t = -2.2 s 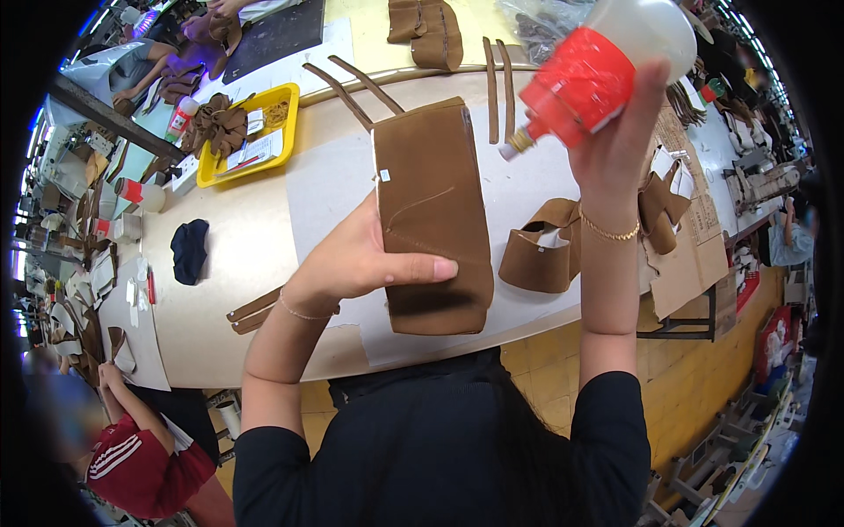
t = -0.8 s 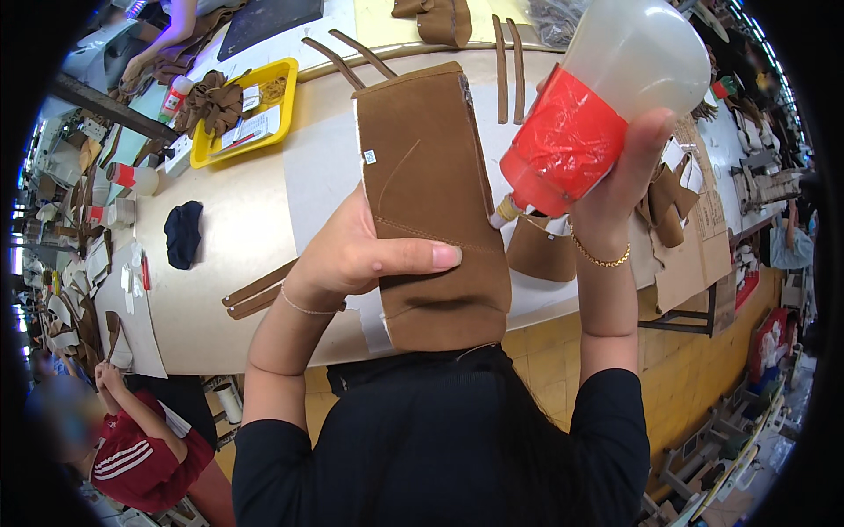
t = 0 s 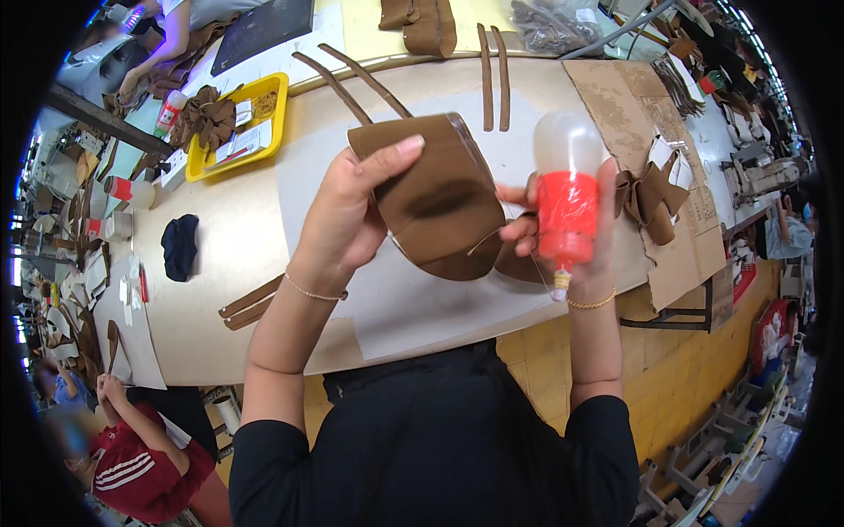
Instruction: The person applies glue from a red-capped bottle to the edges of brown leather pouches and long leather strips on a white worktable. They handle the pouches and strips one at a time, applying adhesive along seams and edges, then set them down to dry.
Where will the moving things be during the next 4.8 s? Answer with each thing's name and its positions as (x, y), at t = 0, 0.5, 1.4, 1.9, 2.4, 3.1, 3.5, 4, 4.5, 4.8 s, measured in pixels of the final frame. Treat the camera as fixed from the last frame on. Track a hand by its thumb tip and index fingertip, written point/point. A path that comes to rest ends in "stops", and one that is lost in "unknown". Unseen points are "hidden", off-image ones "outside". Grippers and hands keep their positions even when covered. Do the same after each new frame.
red-capped glue bottle: (567, 198) (572, 191) (584, 66) (583, 100) (604, 89) (608, 158) (639, 149) (678, 119) (625, 35) (619, 52)
brown leather pouch piece: (433, 195) (445, 174) (437, 216) (435, 215) (432, 211) (419, 200) (404, 199) (432, 179) (450, 216) (446, 214)
left hand: (407, 140)/(425, 134) (462, 187)/(424, 113) (459, 264)/(411, 141) (459, 262)/(412, 140) (457, 260)/(405, 137) (451, 248)/(392, 135) (404, 201)/(408, 163) (449, 226)/(428, 142) (475, 286)/(455, 168) (474, 286)/(453, 163)
right hand: (623, 155)/(542, 191) (622, 154)/(543, 192) (630, 72)/(588, 30) (560, 152)/(551, 73) (601, 136)/(601, 59) (690, 221)/(582, 107) (713, 152)/(589, 126) (745, 137)/(638, 77) (718, 32)/outside (716, 60)/outside

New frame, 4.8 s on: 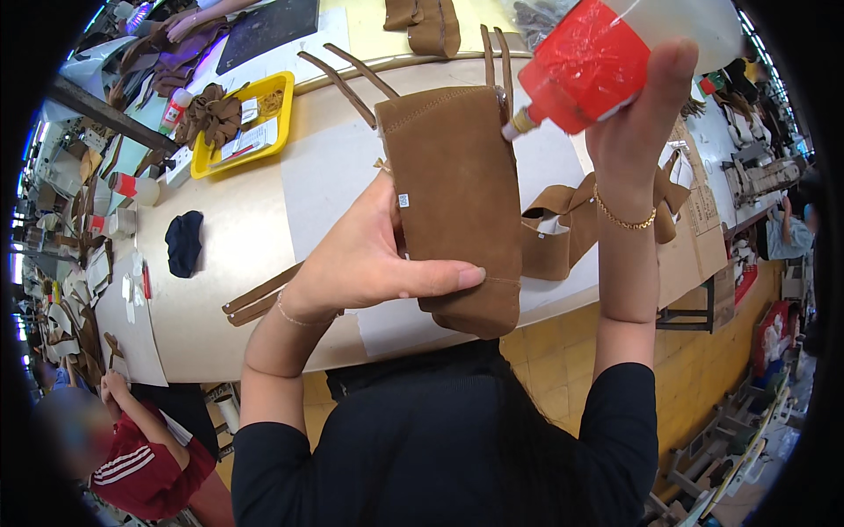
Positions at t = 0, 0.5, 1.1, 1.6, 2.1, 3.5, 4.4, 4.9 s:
red-capped glue bottle: (617, 50) (626, 93) (631, 56) (626, 109) (633, 161) (624, 169) stops
brown leather pouch piece: (454, 206) (446, 201) (456, 206) (450, 203) (444, 201) outside outside outside
left hand: (481, 274)/(459, 158) (479, 266)/(451, 153) (485, 279)/(460, 163) (481, 270)/(456, 154) (474, 262)/(442, 151) unknown
right hand: (709, 55)/outside (709, 132)/(618, 42) (725, 71)/outside (699, 146)/(597, 56) (735, 294)/(601, 107) (656, 172)/(614, 157) (649, 176)/(610, 163) (651, 177)/(611, 164)

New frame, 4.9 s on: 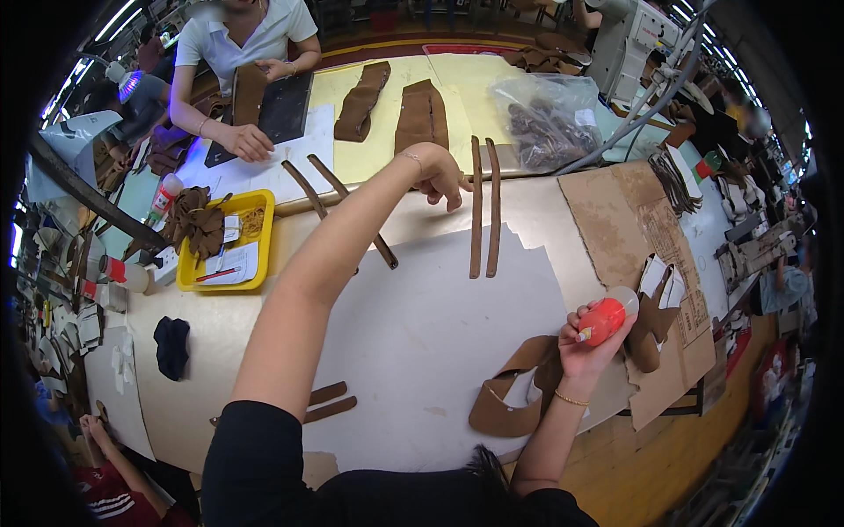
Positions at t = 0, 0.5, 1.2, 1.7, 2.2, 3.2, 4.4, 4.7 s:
red-capped glue bottle: (607, 318) (606, 318) (622, 323) (644, 337) (584, 329) (613, 305) (571, 274) (562, 308)
brown leather pouch piece: (516, 390) (516, 390) (516, 390) (523, 377) (450, 377) (411, 379) (423, 388) (421, 386)
left hand: (445, 209)/(466, 189) (446, 211)/(466, 189) (482, 372)/(484, 353) (523, 414)/(507, 404) (390, 408)/(424, 394) (416, 470)/(418, 381) (419, 490)/(421, 386) (419, 487)/(421, 392)
right hand: (636, 316)/(596, 307) (637, 318)/(596, 306) (648, 329)/(612, 308) (667, 349)/(639, 320) (620, 312)/(570, 328) (671, 303)/(588, 282) (631, 360)/(586, 200) (610, 395)/(580, 225)

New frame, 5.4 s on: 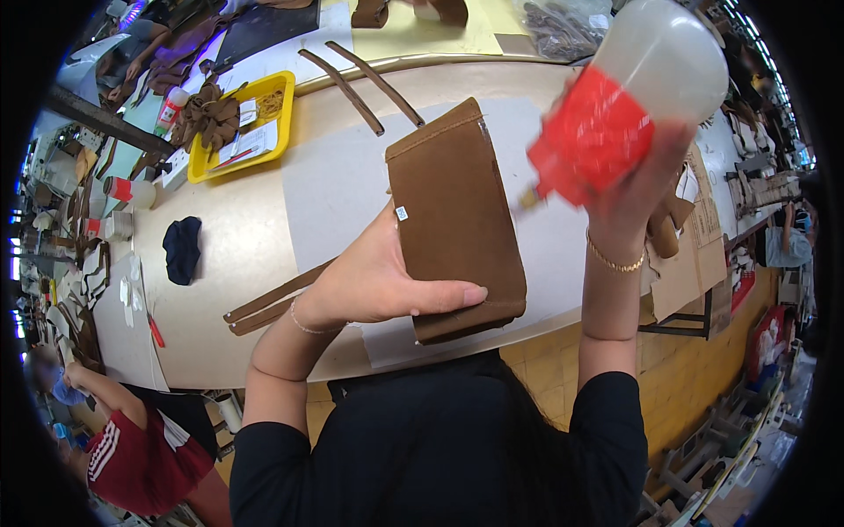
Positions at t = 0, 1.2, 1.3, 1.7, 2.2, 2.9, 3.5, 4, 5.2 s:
red-capped glue bottle: (622, 108) (632, 148) (635, 157) (644, 213) (669, 121) (601, 104) (587, 99) (616, 96) (592, 123)
brown leather pouch piece: (456, 224) (456, 222) (456, 221) (455, 215) (456, 189) (464, 229) (457, 217) stops
left hand: (483, 297)/(477, 204) (486, 301)/(481, 203) (483, 300)/(480, 205) (475, 258)/(471, 202) (477, 228)/(475, 172) (471, 285)/(485, 210) (466, 265)/(482, 200) (456, 268)/(475, 200) (452, 244)/(472, 191)
right hand: (688, 126)/(602, 62) (706, 219)/(617, 89) (711, 247)/(616, 96) (724, 261)/(612, 175) (730, 147)/(644, 80) (643, 96)/(584, 41) (637, 91)/(577, 50) (682, 104)/(608, 50) (605, 146)/(553, 83)

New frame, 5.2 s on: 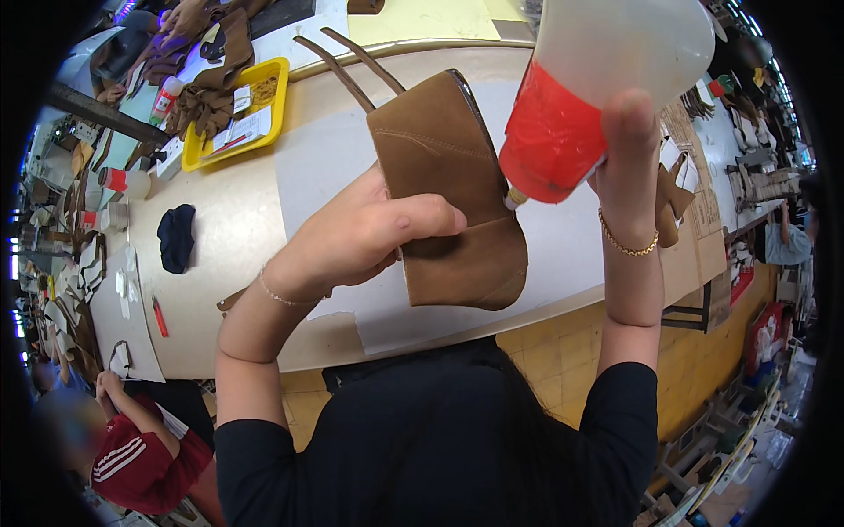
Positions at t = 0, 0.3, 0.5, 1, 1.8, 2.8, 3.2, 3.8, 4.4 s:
red-capped glue bottle: (588, 95) (577, 109) (620, 110) (689, 84) (676, 82) (674, 126) (664, 118) (667, 141) (706, 171)
brown leather pouch piece: (448, 191) (451, 196) (449, 195) (477, 122) (480, 203) (472, 199) (466, 194) stops
left hand: (443, 221)/(465, 170) (450, 206)/(471, 177) (451, 177)/(466, 157) (454, 209)/(433, 92) (506, 239)/(497, 158) (496, 237)/(487, 152) (493, 242)/(488, 156) (487, 228)/(480, 147) (434, 147)/(473, 150)
right hand: (601, 114)/(547, 57) (556, 164)/(520, 104) (650, 149)/(588, 92) (745, 90)/(651, 48) (755, 112)/(667, 32) (745, 171)/(651, 68) (747, 156)/(658, 46) (724, 208)/(635, 102) (766, 198)/(674, 134)

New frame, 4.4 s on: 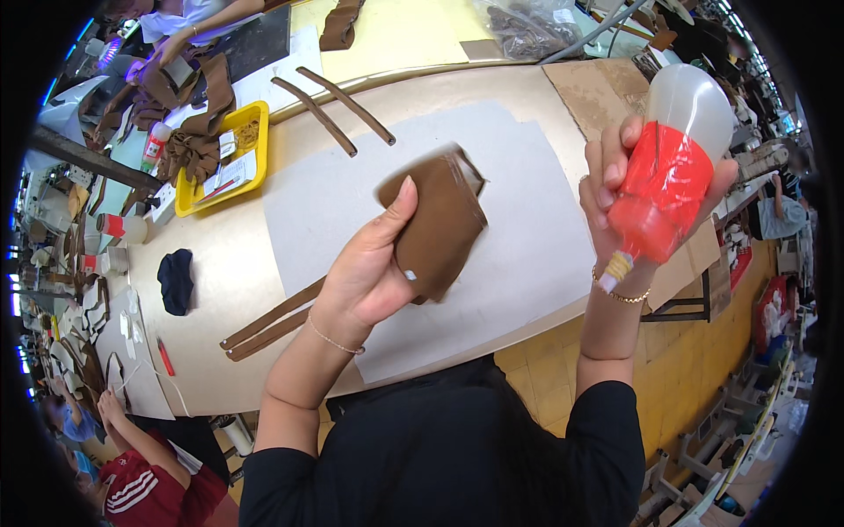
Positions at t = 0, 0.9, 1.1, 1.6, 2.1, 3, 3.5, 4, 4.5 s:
red-capped glue bottle: (670, 169) (581, 59) (588, 82) (608, 159) (615, 208) (588, 188) (578, 190) (571, 193) (563, 180)
brown leather pouch piece: (435, 221) (444, 252) (441, 246) (435, 239) (436, 235) (436, 71) outside (397, 12) (397, 12)
left hand: (401, 183)/(440, 181) (472, 324)/(466, 215) (470, 319)/(469, 216) (473, 304)/(469, 211) (472, 289)/(456, 195) outside outside (389, 47)/(367, 37) (471, 211)/(476, 188)
right hand: (739, 184)/(631, 138) (635, 34)/outside (660, 80)/(576, 37) (676, 218)/(573, 110) (687, 322)/(571, 173) (614, 184)/(576, 177) (605, 181)/(568, 180) (600, 181)/(562, 183) (593, 172)/(557, 171)

